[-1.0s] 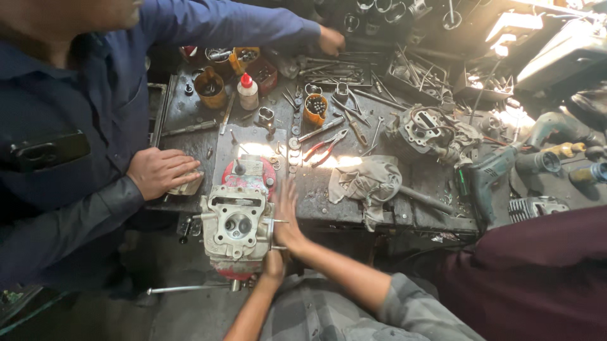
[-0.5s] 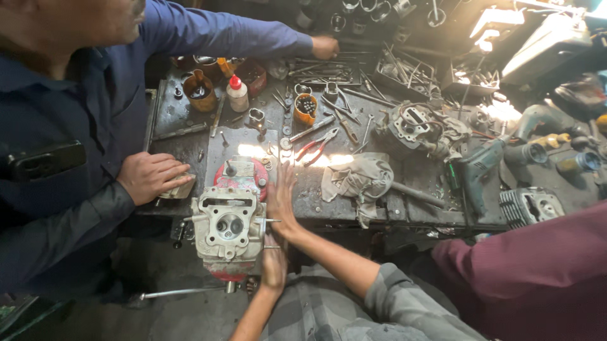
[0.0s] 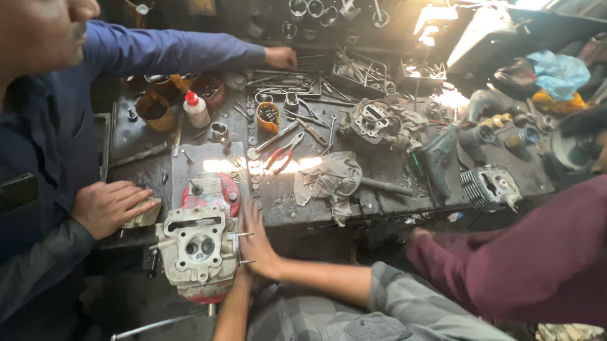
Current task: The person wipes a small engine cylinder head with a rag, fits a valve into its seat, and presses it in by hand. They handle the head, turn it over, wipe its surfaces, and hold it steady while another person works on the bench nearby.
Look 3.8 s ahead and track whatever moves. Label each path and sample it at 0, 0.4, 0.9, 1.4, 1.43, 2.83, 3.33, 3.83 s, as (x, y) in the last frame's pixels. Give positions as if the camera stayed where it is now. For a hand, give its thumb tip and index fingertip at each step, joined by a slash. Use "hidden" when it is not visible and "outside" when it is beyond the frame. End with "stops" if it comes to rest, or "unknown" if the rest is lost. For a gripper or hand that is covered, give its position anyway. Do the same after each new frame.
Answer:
round metal engine valve: (207, 246) (202, 248) (197, 246) (199, 247) (199, 246) (209, 240) (219, 239) (231, 232)
left hand: (205, 230)/(220, 206) (140, 209)/(167, 190) (128, 204)/(159, 188) (165, 220)/(182, 202) (173, 223)/(188, 205) (114, 176)/(135, 170) (254, 224)/(260, 217) (256, 236)/(262, 226)
right hand: (236, 221)/(245, 194) (236, 218)/(247, 192) (237, 220)/(244, 192) (236, 212)/(248, 187) (236, 208)/(248, 184) (237, 216)/(245, 188) (232, 224)/(244, 189) (232, 220)/(246, 185)

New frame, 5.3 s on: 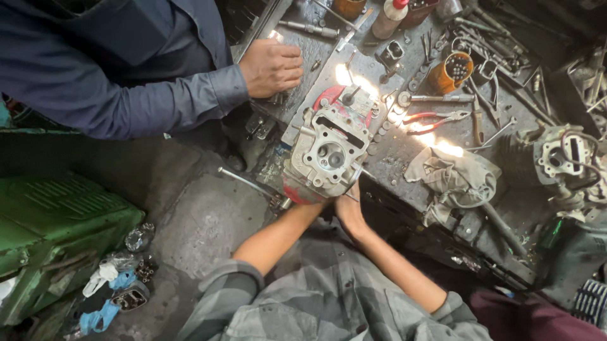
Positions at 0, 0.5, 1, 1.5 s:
left hand: (350, 170)/(356, 160) (346, 181)/(358, 167) (344, 176)/(353, 163) (341, 180)/(351, 168)
right hand: (337, 162)/(347, 138) (338, 164)/(369, 138) (341, 150)/(383, 129) (359, 132)/(397, 111)

